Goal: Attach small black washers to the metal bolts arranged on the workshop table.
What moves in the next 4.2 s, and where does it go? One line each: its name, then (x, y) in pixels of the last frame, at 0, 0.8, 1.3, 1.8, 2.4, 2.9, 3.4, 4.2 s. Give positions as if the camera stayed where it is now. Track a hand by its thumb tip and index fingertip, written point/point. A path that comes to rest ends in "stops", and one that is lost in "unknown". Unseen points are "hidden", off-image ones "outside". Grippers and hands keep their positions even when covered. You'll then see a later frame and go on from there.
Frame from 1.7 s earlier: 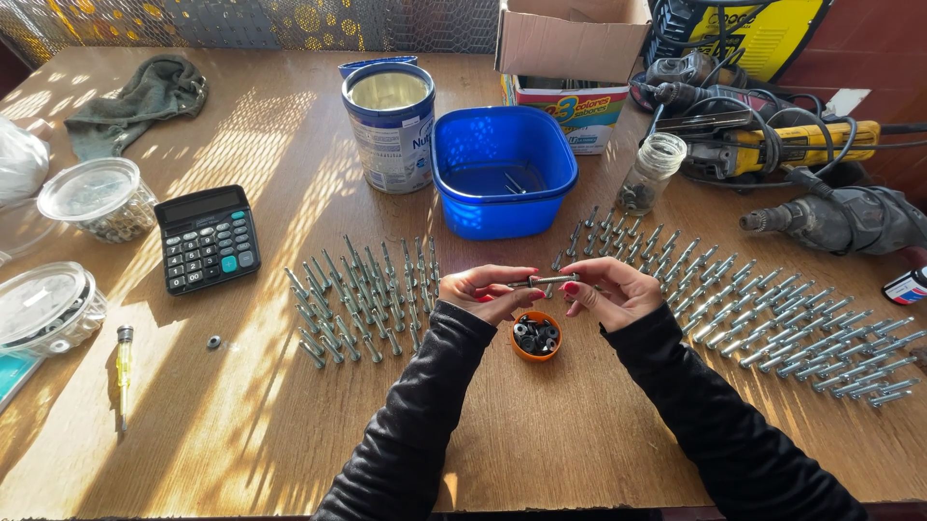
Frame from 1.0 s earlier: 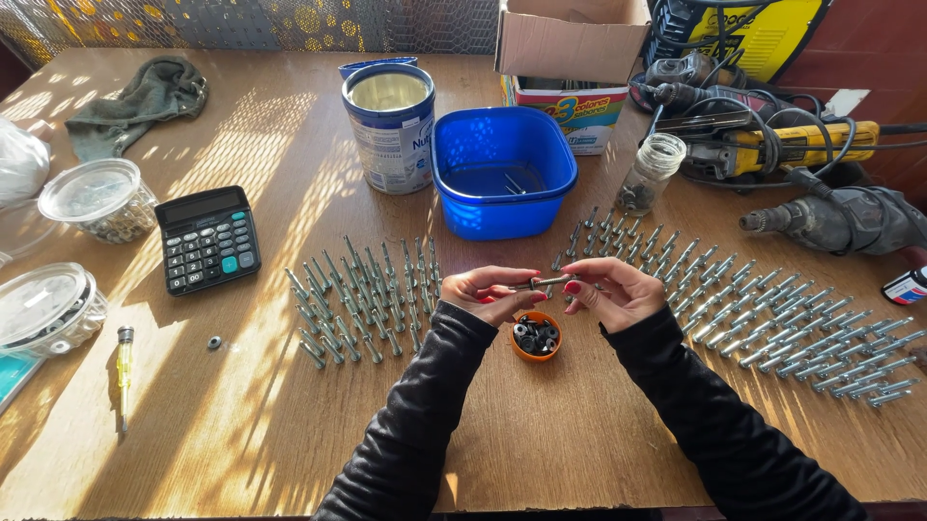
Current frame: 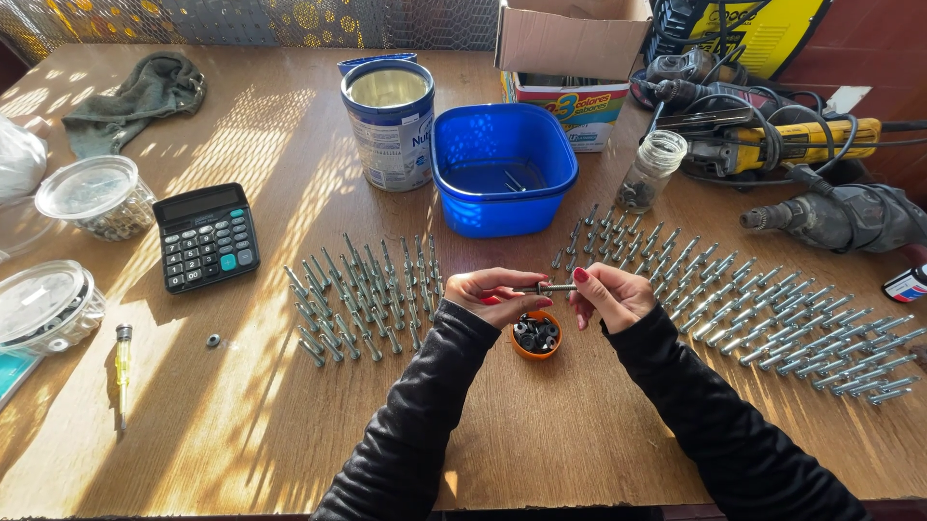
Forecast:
right hand: (578, 270)/(572, 301) (577, 273)/(571, 294) (571, 275)/(567, 279) (564, 284)/(564, 268) (563, 280)/(559, 273) (573, 275)/(568, 294) (566, 285)/(567, 273) (567, 281)/(564, 277)

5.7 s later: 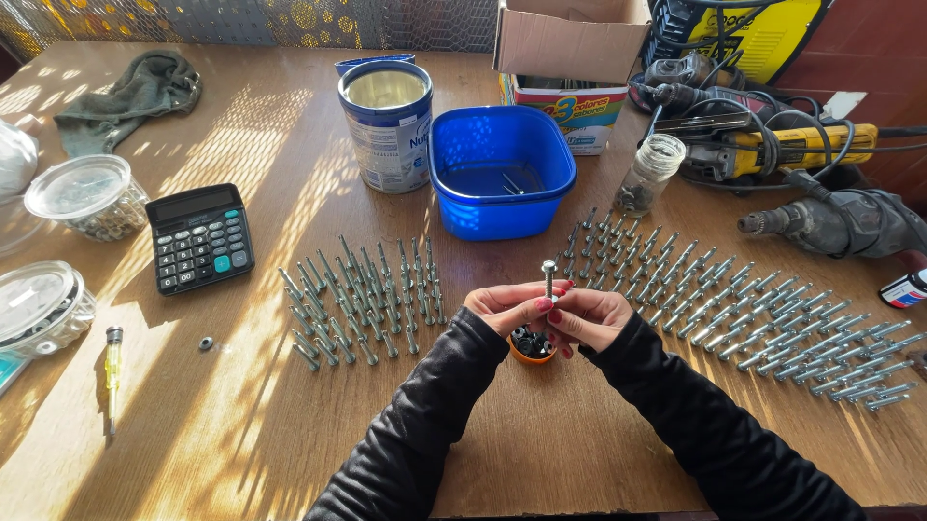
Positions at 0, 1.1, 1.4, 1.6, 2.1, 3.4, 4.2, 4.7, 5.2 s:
right hand: (548, 313)/(541, 311) (538, 326)/(537, 318) (550, 315)/(537, 302) (539, 320)/(535, 316) (549, 321)/(535, 313) (538, 334)/(542, 319) (543, 318)/(542, 312) (539, 329)/(542, 312) (541, 316)/(539, 309)

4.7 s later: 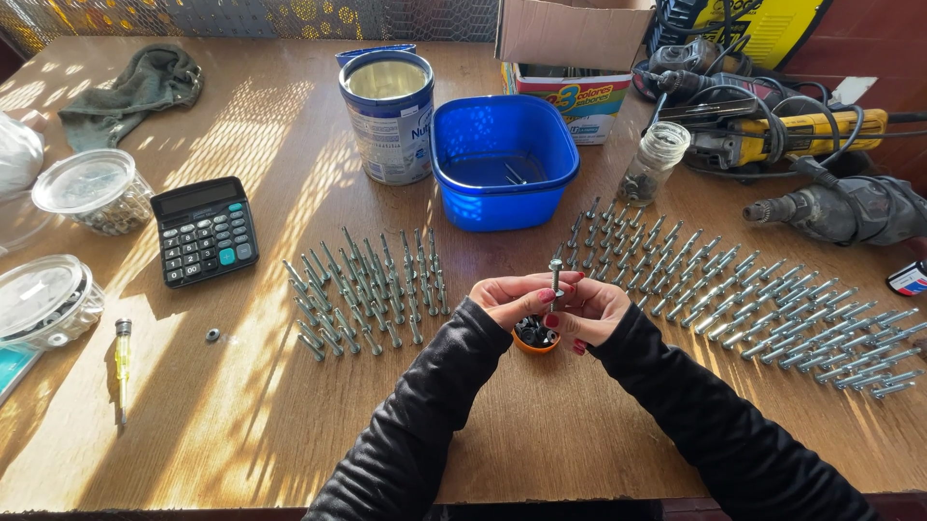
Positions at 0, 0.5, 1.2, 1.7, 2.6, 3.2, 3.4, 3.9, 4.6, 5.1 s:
right hand: (543, 322)/(546, 306) (545, 309)/(543, 302) (543, 314)/(543, 303) (551, 303)/(539, 297) (546, 299)/(540, 291) (547, 301)/(542, 295) (539, 306)/(542, 300) (548, 301)/(538, 295) (548, 306)/(542, 300) (538, 320)/(550, 308)

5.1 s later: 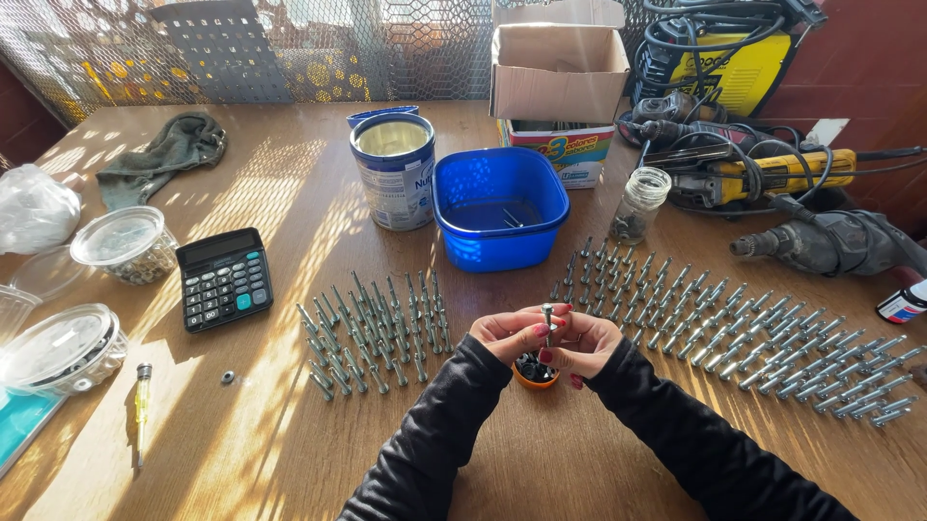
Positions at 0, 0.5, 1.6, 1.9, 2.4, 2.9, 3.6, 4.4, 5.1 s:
right hand: (538, 358)/(549, 346) (537, 352)/(540, 342) stops

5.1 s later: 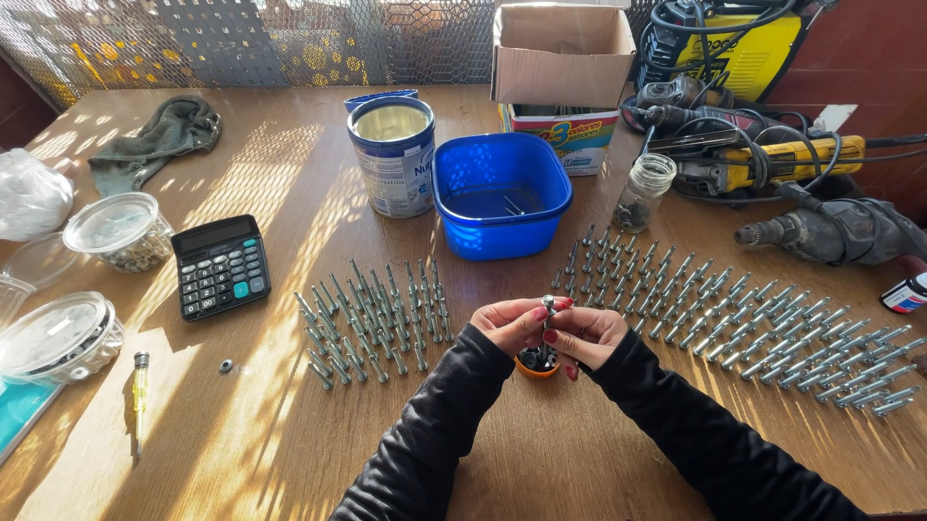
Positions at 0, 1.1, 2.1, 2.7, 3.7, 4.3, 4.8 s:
right hand: (544, 335)/(541, 328) (538, 339)/(540, 329) (550, 335)/(538, 325) (549, 337)/(540, 325) (539, 351)/(547, 334) stops

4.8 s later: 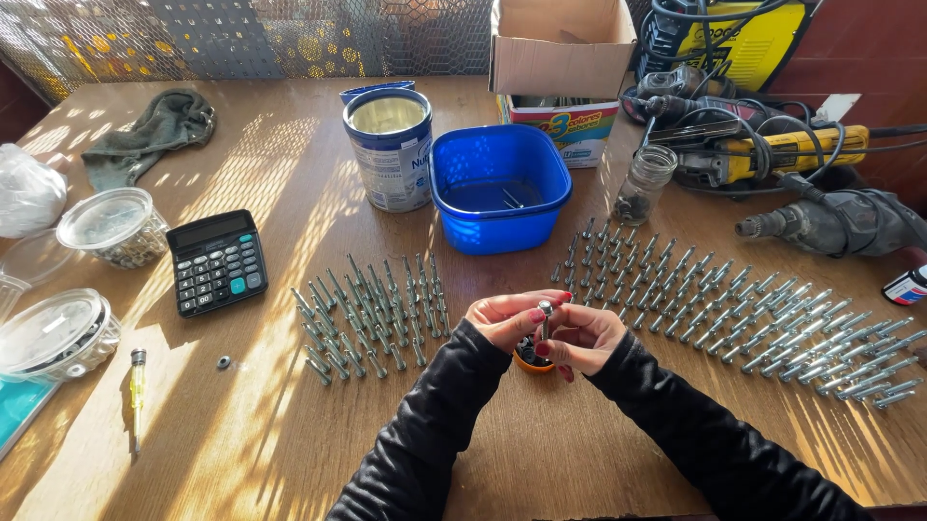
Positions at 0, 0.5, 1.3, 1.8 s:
long silver hex bolt: (546, 323) (541, 315) (534, 316) (542, 304)
small black washer: (545, 310) (542, 296) (534, 297) (543, 284)
left hand: (547, 313)/(552, 300) (543, 299)/(552, 286) (538, 294)/(548, 286) (493, 266)/(535, 274)

